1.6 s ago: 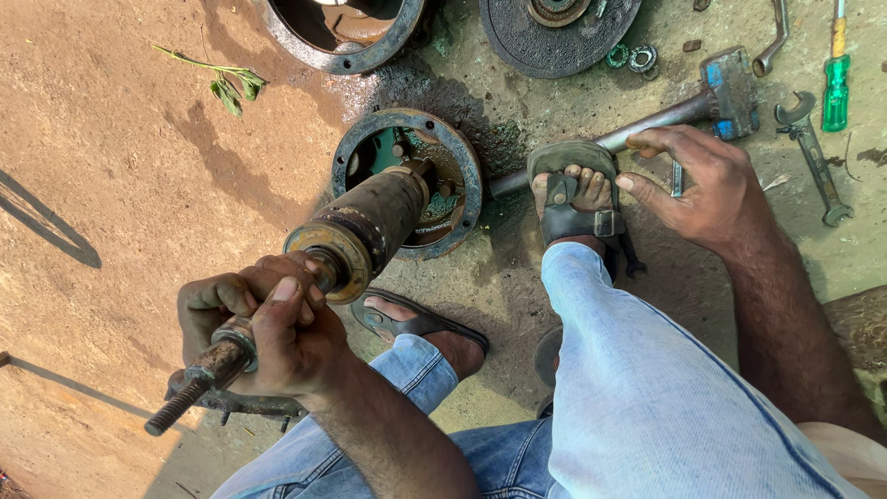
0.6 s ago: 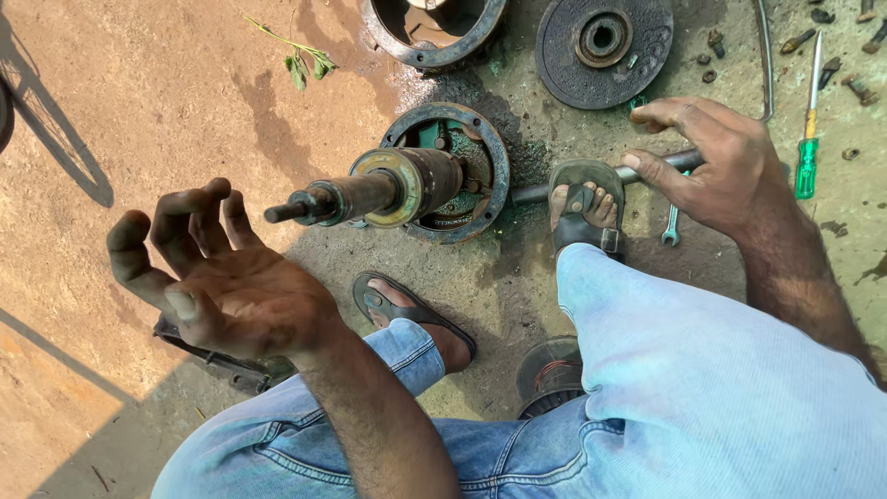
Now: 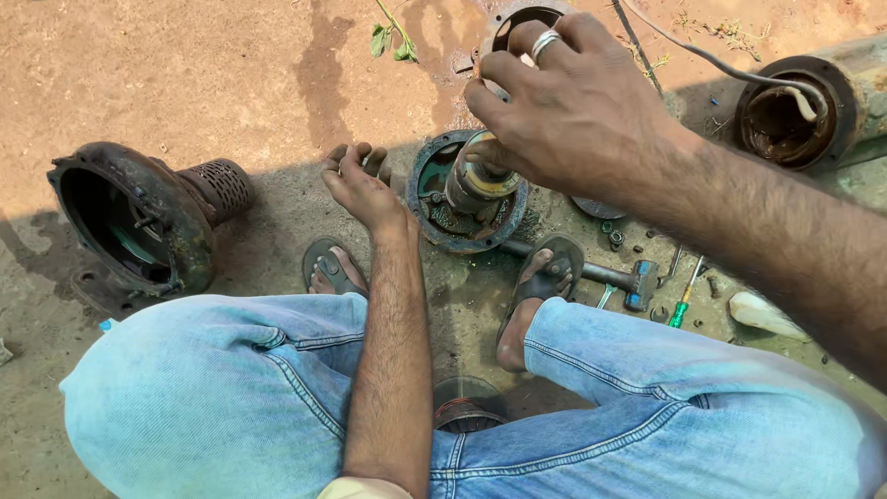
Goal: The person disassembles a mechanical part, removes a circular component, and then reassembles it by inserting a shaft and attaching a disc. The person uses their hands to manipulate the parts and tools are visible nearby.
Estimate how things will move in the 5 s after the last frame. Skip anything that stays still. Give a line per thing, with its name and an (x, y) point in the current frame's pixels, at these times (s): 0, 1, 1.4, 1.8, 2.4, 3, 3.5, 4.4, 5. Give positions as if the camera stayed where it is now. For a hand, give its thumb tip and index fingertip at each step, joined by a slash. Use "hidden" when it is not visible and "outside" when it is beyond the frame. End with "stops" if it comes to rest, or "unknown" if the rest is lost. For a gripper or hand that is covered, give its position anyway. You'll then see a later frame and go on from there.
rotor shaft with cast-iron end housing: (475, 183) (509, 168) (530, 164) (531, 171) (470, 188) (389, 213) (350, 190) (389, 111) (393, 38)
left hand: (348, 156)/(342, 151) (451, 201)/(425, 167) (458, 191)/(445, 161) (473, 194)/(428, 149) (398, 206)/(364, 171) (343, 242)/(258, 192) (350, 213)/(259, 126) (428, 134)/(385, 12) (472, 131)/(485, 1)
right hand: (493, 140)/(489, 80) (641, 102)/(667, 90) (702, 107)/(697, 115) (702, 133)/(697, 139) (631, 147)/(628, 147) (502, 163)/(480, 164) (464, 168)/(426, 182) (511, 134)/(453, 158) (485, 20)/(441, 21)

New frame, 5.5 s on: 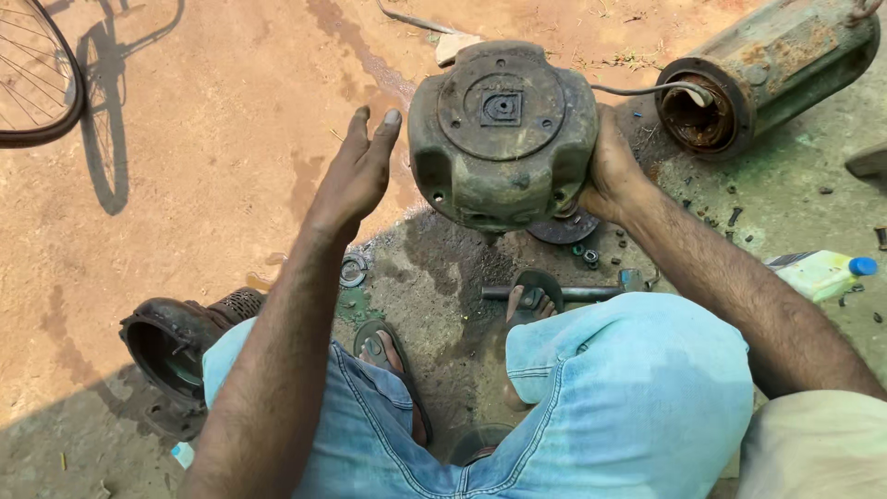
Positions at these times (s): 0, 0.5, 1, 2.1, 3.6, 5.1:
rotor shaft with cast-iron end housing: (503, 136) (520, 136) (526, 165) (564, 155) (555, 151) (533, 147)
left hand: (396, 106)/(366, 96) (440, 90)/(464, 109) (439, 118)/(469, 136) (448, 111)/(476, 128) (451, 110)/(475, 121) (427, 142)/(451, 143)
right hand: (600, 99)/(541, 112) (608, 110)/(553, 137) (614, 116)/(574, 107) (655, 110)/(615, 88) (659, 95)/(619, 83) (647, 113)/(590, 106)

